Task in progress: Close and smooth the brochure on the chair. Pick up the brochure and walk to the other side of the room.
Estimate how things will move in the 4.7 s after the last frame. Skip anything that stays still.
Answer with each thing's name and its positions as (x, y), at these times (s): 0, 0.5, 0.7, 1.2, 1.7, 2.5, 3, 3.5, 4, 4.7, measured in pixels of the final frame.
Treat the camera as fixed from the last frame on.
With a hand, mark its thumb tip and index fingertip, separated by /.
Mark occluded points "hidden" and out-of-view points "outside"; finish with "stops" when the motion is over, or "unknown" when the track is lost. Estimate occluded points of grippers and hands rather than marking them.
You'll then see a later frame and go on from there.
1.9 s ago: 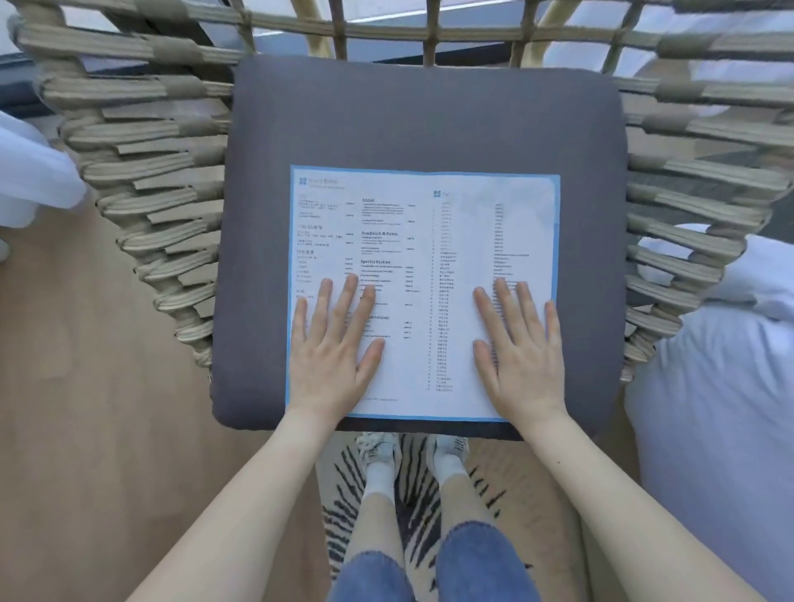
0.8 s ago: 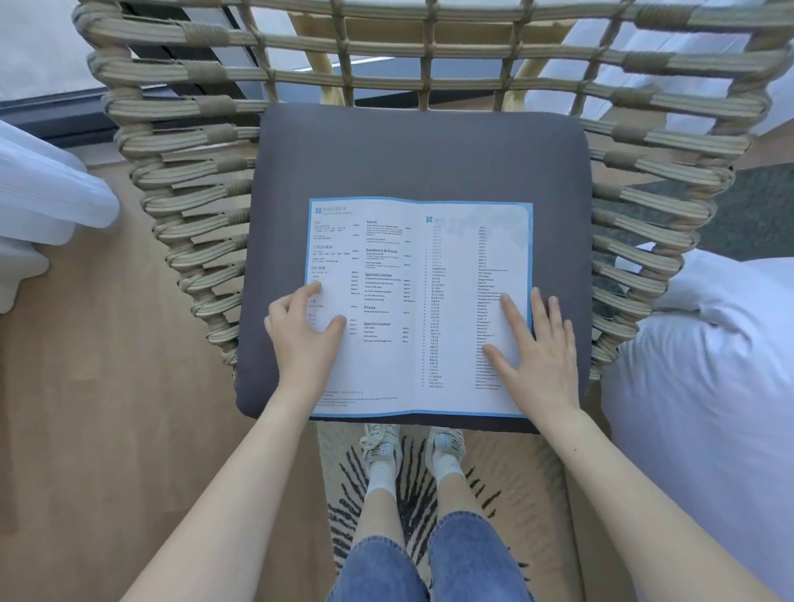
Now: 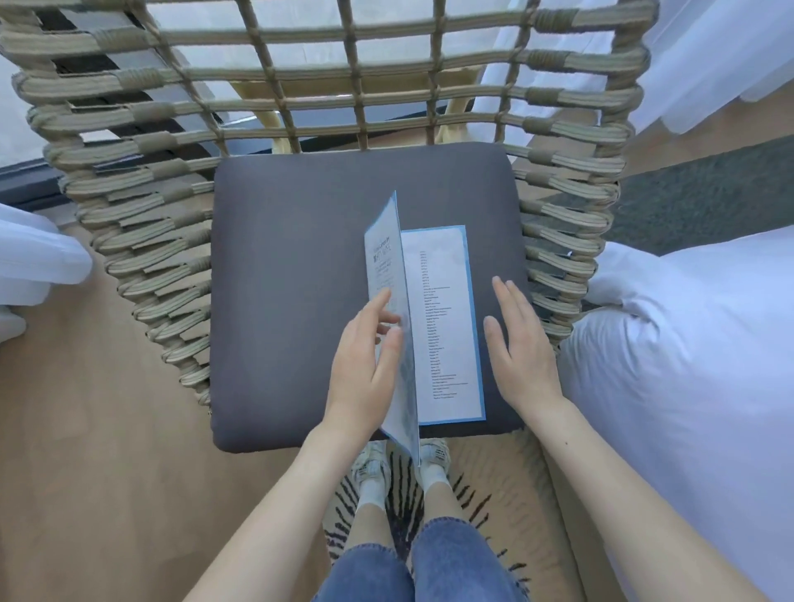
white brochure with blue border: (424, 325) (424, 323) (424, 322) (425, 323) (422, 322) (424, 326) (423, 323) (420, 321) (423, 326) (419, 349)
left hand: (396, 328)/(393, 290) (415, 352)/(416, 324) (415, 353)/(416, 323) (411, 332)/(400, 290) (410, 330)/(401, 295) (398, 278)/(386, 245) (406, 354)/(388, 310) (411, 381)/(395, 340) (390, 348)/(372, 307) (380, 362)/(382, 320)
right hand: (492, 317)/(499, 280) (487, 330)/(490, 298) (482, 336)/(486, 305) (444, 324)/(445, 288) (432, 326)/(437, 287) (431, 273)/(436, 238) (445, 345)/(450, 299) (438, 368)/(442, 328) (457, 333)/(468, 293) (467, 356)/(471, 317)

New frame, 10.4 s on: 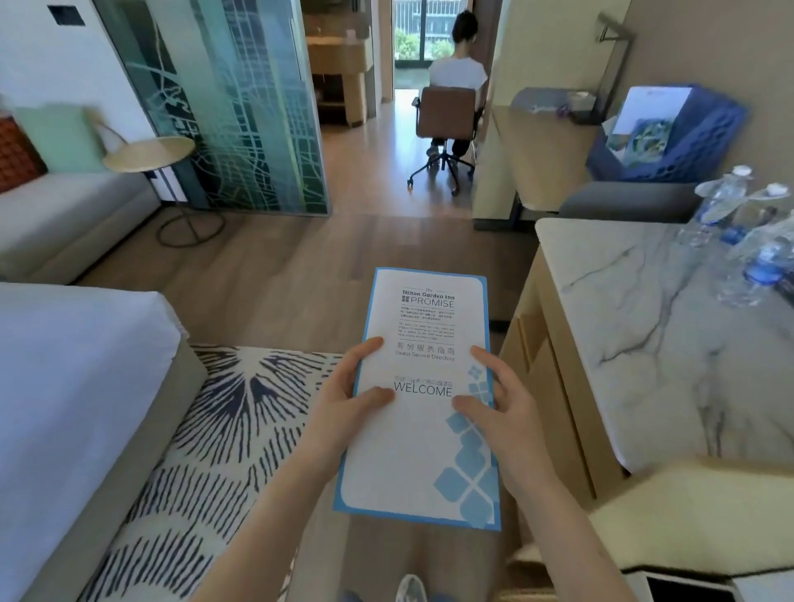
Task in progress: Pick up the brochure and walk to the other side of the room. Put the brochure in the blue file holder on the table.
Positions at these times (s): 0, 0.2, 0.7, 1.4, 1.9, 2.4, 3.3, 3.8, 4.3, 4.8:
white brochure with blue border: (423, 386) (432, 307) (448, 183) (521, 129) (572, 127) (595, 124) (660, 100) (644, 127) (639, 132) (639, 133)
left hand: (390, 395)/(383, 346) (404, 313)/(400, 276) (430, 187)/(432, 162) (508, 127)/(515, 113) (559, 124)/(573, 115) (587, 120)/(606, 110) (629, 111)/(651, 85) (619, 135)/(633, 121) (618, 144)/(630, 129) (619, 148)/(633, 126)
right hand: (455, 401)/(470, 358) (457, 316)/(469, 284) (463, 191)/(475, 170) (530, 140)/(543, 125) (576, 136)/(593, 123) (594, 133)/(613, 126) (657, 122)/(683, 99) (643, 147)/(666, 123) (639, 154)/(660, 128) (640, 155)/(660, 128)

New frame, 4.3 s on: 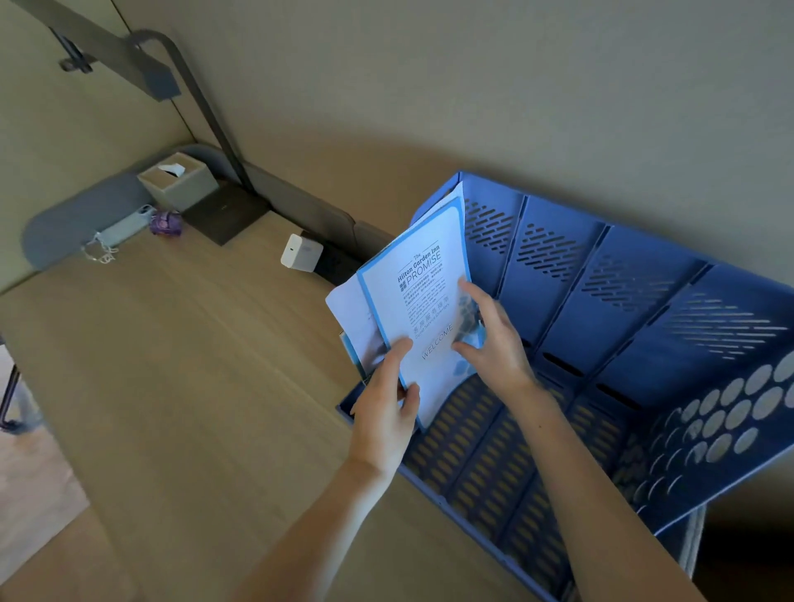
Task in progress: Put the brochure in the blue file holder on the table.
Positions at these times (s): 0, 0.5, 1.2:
right hand: (456, 349)/(461, 281) (457, 346)/(459, 279) (471, 343)/(474, 280)

